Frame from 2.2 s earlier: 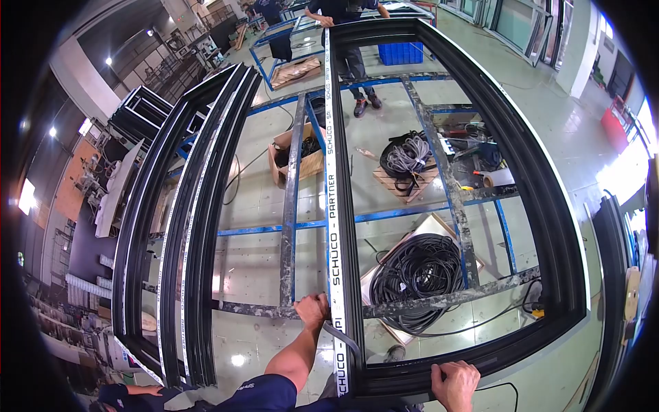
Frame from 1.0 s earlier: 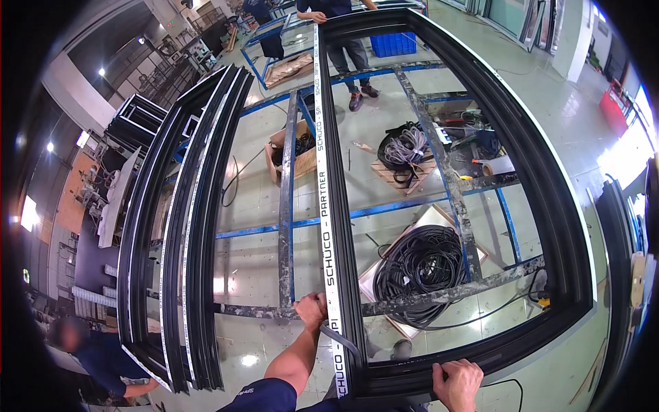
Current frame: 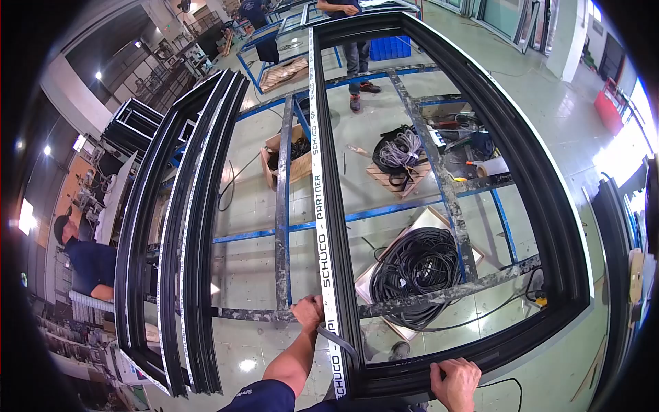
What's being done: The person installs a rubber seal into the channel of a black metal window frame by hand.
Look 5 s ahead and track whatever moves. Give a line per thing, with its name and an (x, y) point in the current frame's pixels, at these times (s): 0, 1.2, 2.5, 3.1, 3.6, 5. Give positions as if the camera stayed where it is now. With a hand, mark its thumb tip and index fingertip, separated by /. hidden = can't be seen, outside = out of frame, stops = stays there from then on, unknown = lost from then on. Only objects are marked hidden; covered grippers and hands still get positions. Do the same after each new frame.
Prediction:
black rubber seal strip: (387, 374) (387, 374) (442, 397) (451, 394) (444, 393) (389, 400)
left hand: (316, 297)/(314, 302) (319, 295)/(315, 299) (459, 370)/(459, 362) (476, 364)/(479, 355) (479, 358)/(471, 355) (363, 375)/(360, 370)
right hand: (436, 364)/(442, 370) (511, 346)/(510, 341) (514, 365)/(515, 364) (515, 365)/(515, 365) (513, 363)/(513, 364) (457, 371)/(468, 368)

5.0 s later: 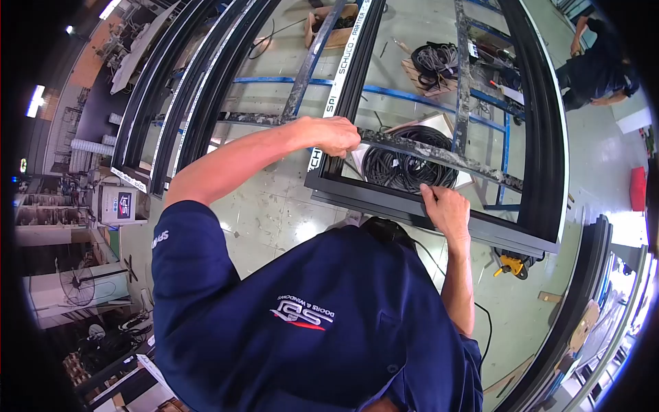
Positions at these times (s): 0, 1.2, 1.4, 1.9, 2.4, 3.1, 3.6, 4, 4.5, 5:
black rubber seal strip: (355, 183) (387, 133) (397, 138) (416, 140) (420, 133) (404, 121) (382, 115) (379, 121) (376, 124) (391, 125)
left hand: (341, 154)/(340, 148) (314, 122)/(317, 119) (328, 115)/(333, 111) (346, 105)/(354, 99) (352, 112)/(356, 102) (343, 105)/(342, 99) (324, 114)/(322, 111) (326, 122)/(324, 118) (332, 116)/(332, 107) (336, 113)/(338, 107)
right hand: (425, 187)/(434, 199) (397, 135)/(399, 140) (408, 149)/(406, 146) (427, 155)/(420, 147) (427, 153)/(426, 142) (409, 136)/(408, 133) (391, 123)/(388, 126) (387, 131)/(385, 130) (383, 135)/(386, 128) (388, 134)/(390, 128)

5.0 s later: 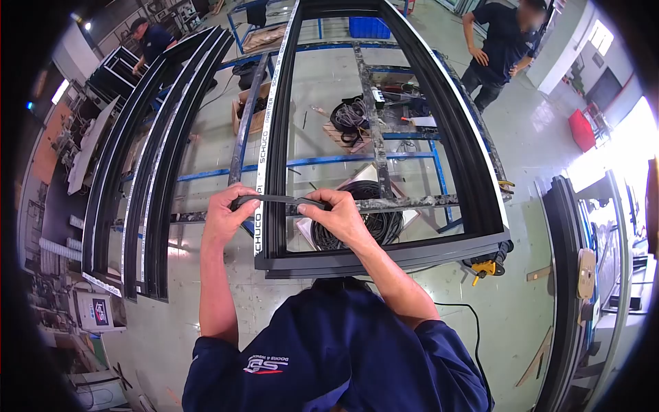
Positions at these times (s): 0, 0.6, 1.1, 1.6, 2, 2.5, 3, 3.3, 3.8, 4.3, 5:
black rubber seal strip: (299, 202) (294, 225) (288, 228) (279, 245) (282, 243) (279, 248) (294, 253) (297, 252) (302, 252) (307, 255) (312, 252)
left hand: (257, 204)/(258, 198) (266, 205)/(270, 200) (261, 207)/(263, 200) (258, 237)/(263, 233) (261, 232)/(259, 230) (264, 233)/(265, 231) (269, 238)/(271, 234) (272, 238)/(274, 236) (274, 238)/(276, 234) (281, 237)/(276, 235) (281, 226)/(280, 224)
right hand: (301, 209)/(304, 202) (304, 228)/(306, 224) (296, 233)/(298, 229) (287, 255)/(292, 252) (288, 254)/(288, 249) (283, 256)/(289, 252) (298, 259)/(305, 253) (303, 257)/(310, 246) (310, 254)/(311, 244) (313, 257)/(319, 246) (323, 254)/(333, 249)

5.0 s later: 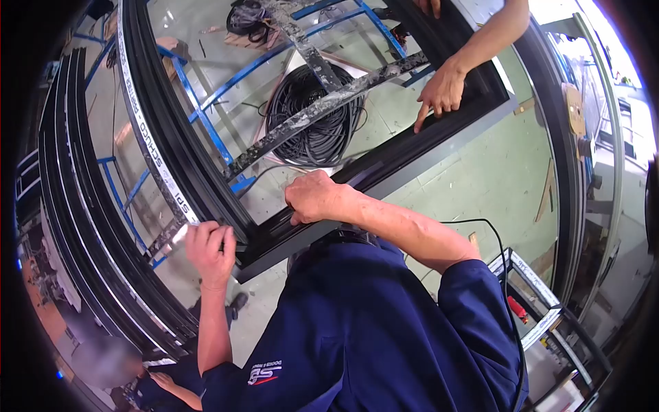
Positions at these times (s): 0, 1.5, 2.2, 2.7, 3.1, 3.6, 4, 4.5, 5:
black rubber seal strip: (283, 227) (291, 225) (283, 232) (279, 232) (280, 222) (287, 222) (290, 223) (299, 218) (284, 218)
left hand: (229, 229)/(226, 230) (215, 223)/(182, 211) (214, 226)/(183, 208) (216, 223)/(188, 202) (271, 237)/(270, 227) (276, 231)/(275, 220) (281, 227)/(278, 220) (291, 221)/(285, 218) (354, 183)/(340, 181)
right hand: (297, 221)/(304, 205) (313, 202)/(317, 194) (308, 204)/(314, 191) (331, 191)/(335, 180) (369, 169)/(368, 159) (377, 165)/(373, 154) (379, 164)/(376, 153) (381, 164)/(378, 155) (399, 150)/(393, 137)

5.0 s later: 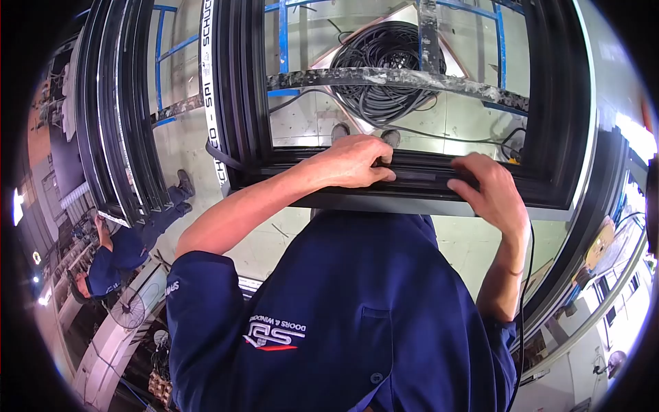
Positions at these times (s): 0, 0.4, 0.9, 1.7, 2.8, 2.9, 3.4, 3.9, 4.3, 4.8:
black rubber seal strip: (304, 167) (307, 166) (401, 174) (373, 170) (275, 177) (275, 177) (253, 168) (266, 179) (251, 181) (243, 156)
left hand: (392, 179)/(380, 166) (413, 181)/(394, 166) (393, 180)/(375, 165) (347, 174)/(344, 163) (241, 164)/(239, 145) (234, 164)/(232, 144) (214, 164)/(209, 119) (204, 165)/(202, 156) (223, 125)/(225, 113) (233, 140)/(241, 134)
right hand: (454, 183)/(458, 167) (456, 178)/(461, 180) (465, 174)/(471, 182) (479, 181)/(483, 189) (440, 170)/(457, 156) (396, 175)/(409, 153) (262, 176)/(273, 165) (282, 179)/(297, 160) (248, 175)/(267, 156) (247, 168)/(265, 169)

